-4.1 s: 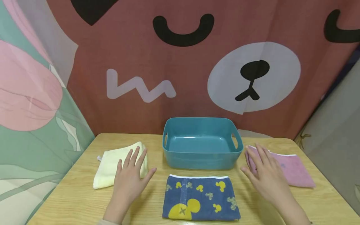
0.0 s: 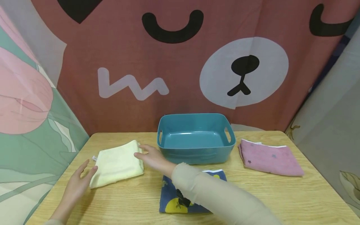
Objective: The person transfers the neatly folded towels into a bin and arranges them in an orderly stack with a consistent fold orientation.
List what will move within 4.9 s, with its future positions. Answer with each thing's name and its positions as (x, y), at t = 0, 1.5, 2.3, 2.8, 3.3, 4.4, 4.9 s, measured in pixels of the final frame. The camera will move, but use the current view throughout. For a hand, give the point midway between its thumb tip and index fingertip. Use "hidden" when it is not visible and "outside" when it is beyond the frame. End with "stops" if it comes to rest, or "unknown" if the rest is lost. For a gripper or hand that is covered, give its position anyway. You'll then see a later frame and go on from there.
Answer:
pale yellow folded towel: (118, 163) (118, 163) (118, 165) (118, 165) (117, 170) (121, 170) (127, 175)
left hand: (92, 162) (99, 170) (102, 175) (100, 173) unknown
right hand: (137, 150) (139, 160) (143, 169) (140, 168) (136, 167) (141, 170) (148, 169)

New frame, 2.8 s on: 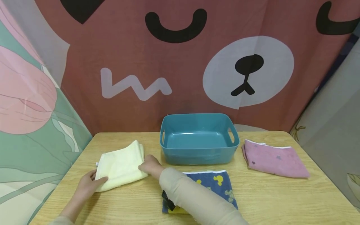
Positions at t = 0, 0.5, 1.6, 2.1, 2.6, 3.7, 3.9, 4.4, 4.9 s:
pale yellow folded towel: (120, 166) (119, 170) (123, 170) (129, 175) (136, 176) (153, 174) (157, 173) (166, 170) (176, 168)
right hand: (143, 168) (139, 167) (144, 171) (150, 170) (159, 170) (178, 170) (182, 170) (191, 167) (200, 166)

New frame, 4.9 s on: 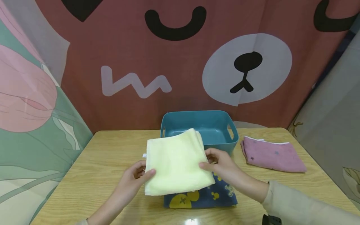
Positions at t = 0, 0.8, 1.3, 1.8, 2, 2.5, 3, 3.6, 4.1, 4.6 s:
pale yellow folded towel: (177, 164) (188, 160) (191, 158) (192, 153) (193, 151) (194, 140) (195, 134) (194, 127) (195, 122) (197, 120)
left hand: (156, 168) (166, 164) (169, 163) (171, 159) (171, 157) (173, 145) (174, 139) (174, 133) (177, 127) (179, 123)
right hand: (201, 162) (213, 161) (216, 160) (218, 155) (219, 153) (220, 144) (220, 138) (218, 132) (219, 123) (219, 121)

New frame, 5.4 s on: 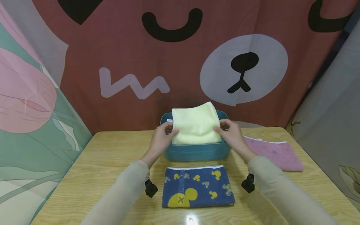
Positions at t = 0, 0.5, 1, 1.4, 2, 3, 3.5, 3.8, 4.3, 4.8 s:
pale yellow folded towel: (195, 125) (194, 127) (194, 130) (193, 130) (192, 137) stops
left hand: (179, 127) (178, 131) (178, 135) (178, 136) (177, 137) (176, 139) (176, 149) (174, 155) (172, 163) (172, 166)
right hand: (217, 125) (215, 130) (215, 133) (214, 134) (216, 133) (217, 133) (222, 142) (224, 149) (226, 155) (227, 161)

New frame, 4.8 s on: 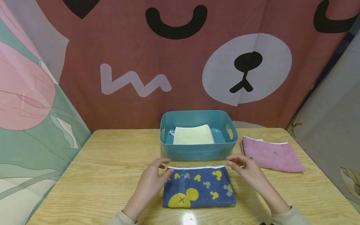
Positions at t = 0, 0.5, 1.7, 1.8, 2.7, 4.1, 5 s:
blue towel with yellow mouse print: (199, 186) (199, 186) (199, 187) (199, 187) (199, 189) (199, 184) (200, 173)
left hand: (173, 165) (171, 170) (171, 179) (171, 181) (172, 188) (172, 180) (172, 170)
right hand: (229, 161) (229, 166) (227, 177) (227, 179) (227, 188) (229, 182) (230, 170)

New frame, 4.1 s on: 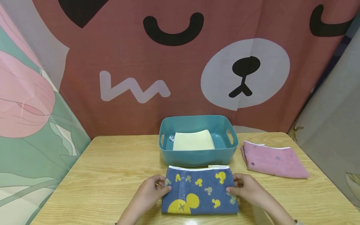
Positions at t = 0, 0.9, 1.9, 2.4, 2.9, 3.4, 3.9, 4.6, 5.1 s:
blue towel with yellow mouse print: (200, 190) (200, 179) (203, 173) (206, 167) (204, 160) (201, 148) (199, 137) (196, 128) (194, 129)
left hand: (171, 187) (171, 176) (172, 171) (173, 164) (172, 157) (169, 146) (168, 136) (167, 125) (167, 127)
right hand: (230, 188) (231, 176) (234, 167) (239, 160) (237, 153) (233, 142) (230, 132) (225, 123) (222, 124)

